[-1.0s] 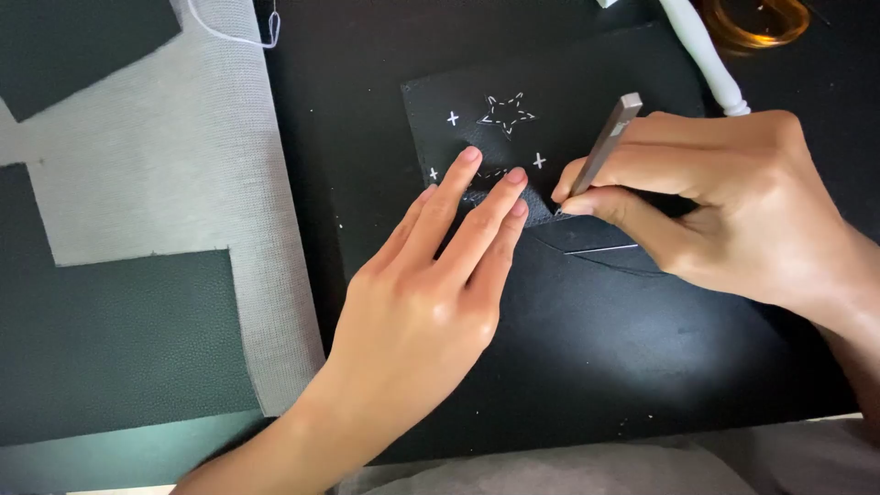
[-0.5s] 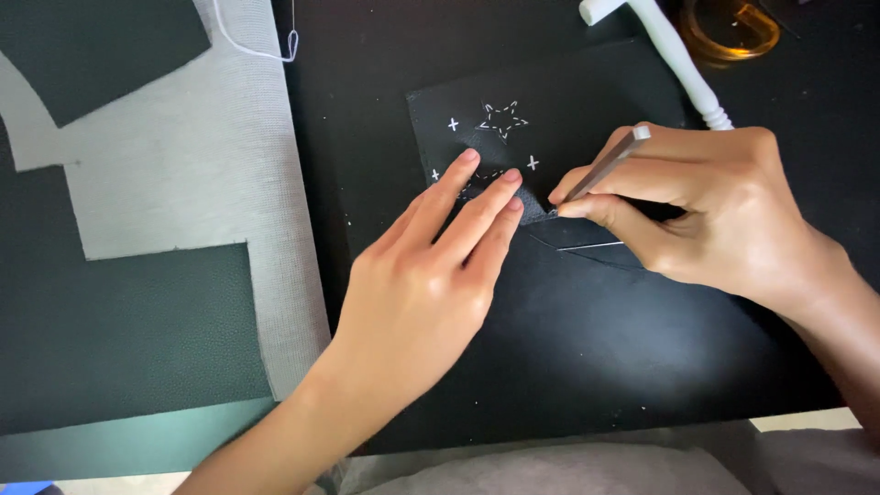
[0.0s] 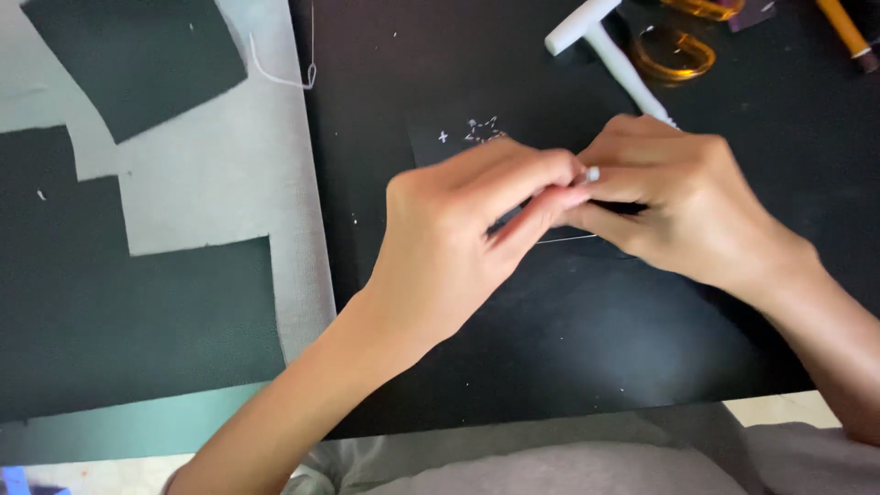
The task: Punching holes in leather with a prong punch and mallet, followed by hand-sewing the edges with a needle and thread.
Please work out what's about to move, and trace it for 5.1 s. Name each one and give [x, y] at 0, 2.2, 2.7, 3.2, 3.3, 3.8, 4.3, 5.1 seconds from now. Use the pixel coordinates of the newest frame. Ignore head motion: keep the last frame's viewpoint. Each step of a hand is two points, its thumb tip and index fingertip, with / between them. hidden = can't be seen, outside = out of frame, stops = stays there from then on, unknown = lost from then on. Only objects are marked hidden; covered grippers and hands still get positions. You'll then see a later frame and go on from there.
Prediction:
metal prong punch: [580, 182] [564, 184] [555, 185] [559, 192] [556, 195] [550, 196] [579, 139] [562, 154]
white mallet: [610, 55] outside [675, 159] outside outside [547, 99] stops
left hand: [581, 182]/[570, 187] [561, 204]/[560, 196] [557, 194]/[554, 187] [548, 201]/[541, 205] [551, 206]/[544, 208] [488, 219]/[503, 213] [495, 222]/[503, 225] [496, 226]/[501, 220]
right hand: [550, 214]/[568, 203] outside outside/[824, 217] outside/[847, 187] [872, 132]/[826, 137] [541, 233]/[526, 179] [550, 187]/[552, 187] [544, 188]/[551, 197]

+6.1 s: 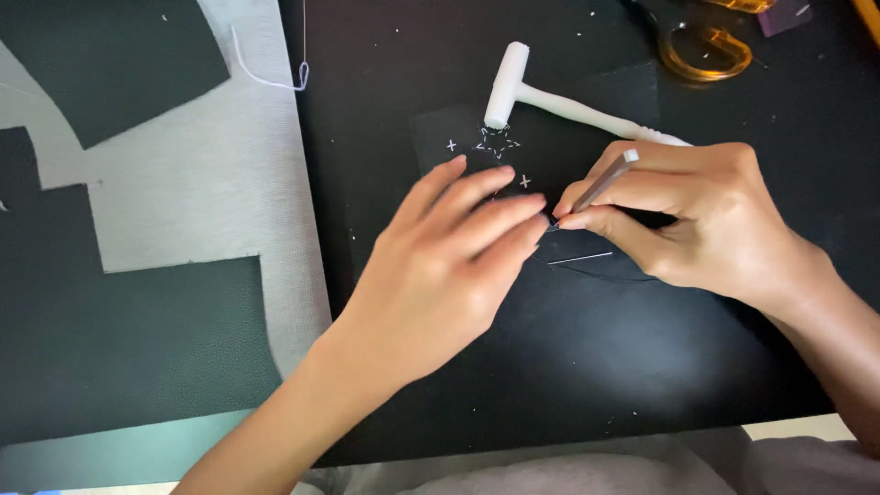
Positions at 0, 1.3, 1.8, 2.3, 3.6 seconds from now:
metal prong punch: [597, 188] [611, 200] stops
white mallet: [569, 109] [861, 92] outside [718, 166] [734, 220]
left hand: [530, 236]/[537, 219] [607, 221]/[606, 213] [609, 222]/[610, 218] [611, 219]/[610, 210] [600, 222]/[601, 213]
right hand: [566, 217]/[571, 224] outside [869, 266]/[843, 247] [797, 249]/[773, 216] [798, 240]/[779, 319]

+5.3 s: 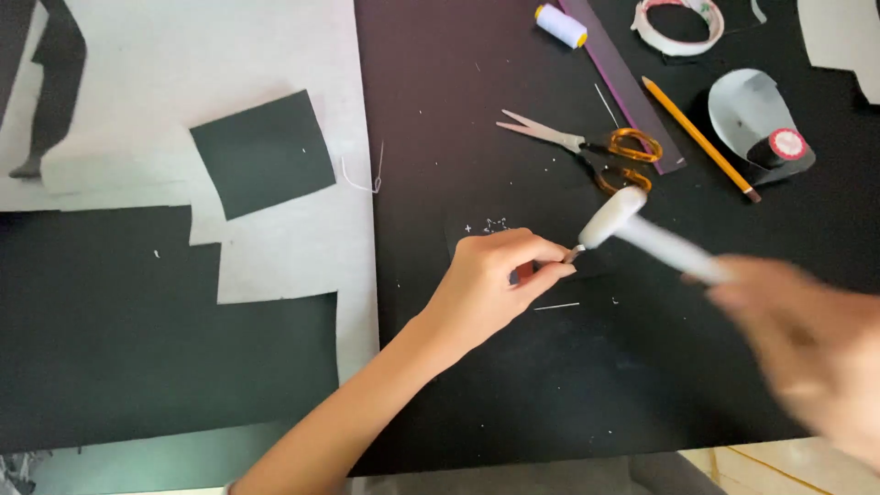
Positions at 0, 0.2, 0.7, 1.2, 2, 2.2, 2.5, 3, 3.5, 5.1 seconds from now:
metal prong punch: [572, 254] [574, 265] [567, 269] [572, 246] [567, 254] [569, 254] [575, 257] [576, 261] [564, 265] [591, 269]
white mallet: [657, 242] [650, 168] [572, 196] stops
left hand: [571, 275]/[571, 268] [560, 276]/[567, 264] [510, 290]/[519, 291] [511, 299]/[524, 295] [516, 297]/[523, 294] [517, 296]/[525, 293] [516, 297]/[525, 292] [523, 291]/[525, 286] [522, 290]/[528, 285] [591, 277]/[585, 276]
right hand: [739, 302]/[708, 276] [698, 213]/[679, 202] [553, 290]/[546, 283] [559, 271]/[562, 277] [557, 273]/[560, 279] [557, 275]/[560, 279] [558, 276]/[563, 282] [558, 276]/[561, 283] [560, 273]/[561, 282] [607, 215]/[617, 206]

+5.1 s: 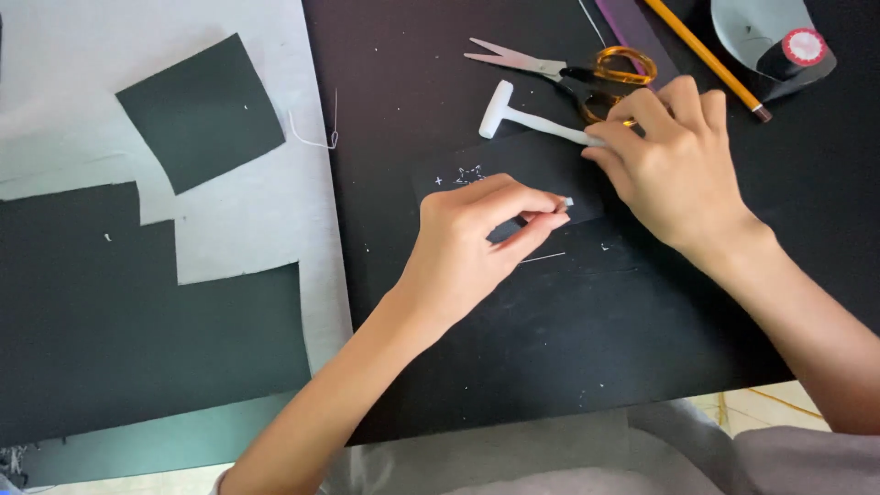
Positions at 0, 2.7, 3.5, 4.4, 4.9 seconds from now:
metal prong punch: [561, 205] [547, 211] hidden [537, 187] [536, 188]
white mallet: [550, 127] [665, 199] [552, 216] [556, 201] [553, 206]
left hand: [562, 215]/[554, 214] [548, 216]/[547, 207] [494, 252]/[504, 234] [490, 250]/[494, 250] [491, 252]/[483, 265]
right hand: [588, 145]/[598, 133] [808, 255]/[787, 239] [541, 240]/[531, 221] [544, 221]/[546, 211] [544, 221]/[540, 205]

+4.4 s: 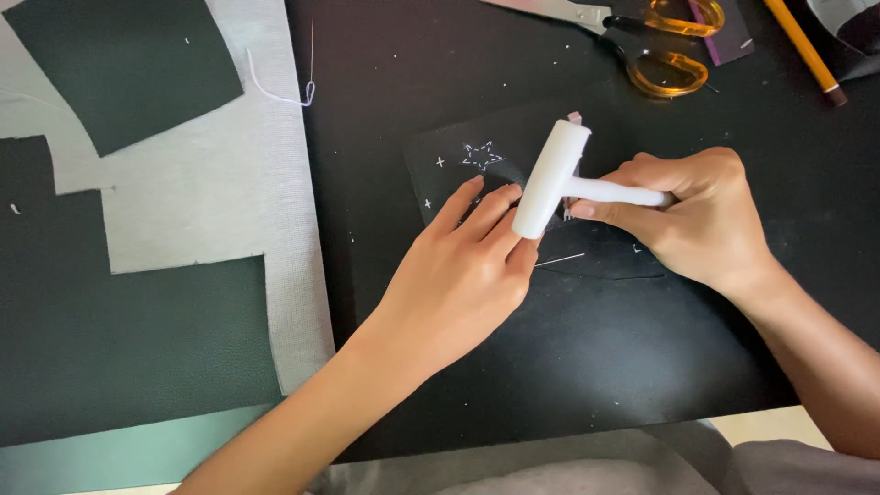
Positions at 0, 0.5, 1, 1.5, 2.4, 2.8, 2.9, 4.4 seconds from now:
metal prong punch: [572, 168] [570, 170] [574, 171] [593, 166] [617, 191] hidden hidden [608, 190]
white mallet: [598, 190] [594, 197] [590, 202] [594, 209] [736, 104] [650, 170] [644, 177] outside
left hand: [509, 243]/[513, 243] [510, 246]/[499, 261] [517, 248]/[510, 241] [546, 201]/[575, 182] [598, 210]/[600, 203] [578, 220]/[586, 198] [567, 224]/[572, 210] [601, 215]/[599, 209]
right hand: [576, 211]/[580, 199] [575, 211]/[574, 191] [579, 207]/[573, 195] [588, 205]/[581, 200] [626, 206]/[629, 139] [608, 184]/[619, 171] [606, 184]/[616, 168] outside/[866, 261]

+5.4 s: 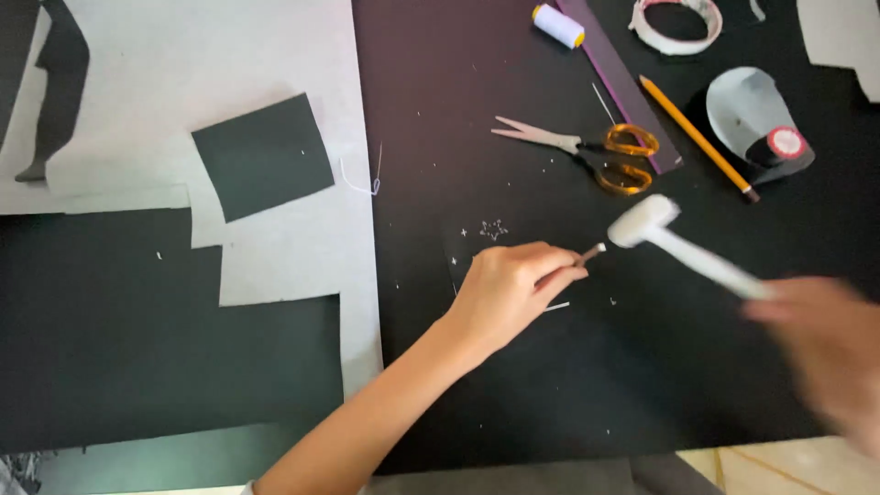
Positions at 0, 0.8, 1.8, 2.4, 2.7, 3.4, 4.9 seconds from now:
metal prong punch: [586, 257] [580, 262] [600, 214] [587, 228] [584, 229] [586, 236] [606, 236]
white mallet: [687, 253] [676, 276] [594, 223] [583, 239] [580, 241] [574, 251] [610, 270]
left hand: [584, 271]/[582, 266] [577, 276]/[578, 267] [526, 287]/[545, 274] [535, 289]/[547, 274] [533, 293]/[546, 274] [536, 288]/[546, 272] [606, 241]/[595, 251]
right hand: [744, 318]/[740, 316] [772, 310]/[760, 316] [578, 251]/[577, 256] [576, 257]/[577, 260] [577, 258]/[576, 259] [580, 265]/[563, 252] [594, 285]/[597, 269]

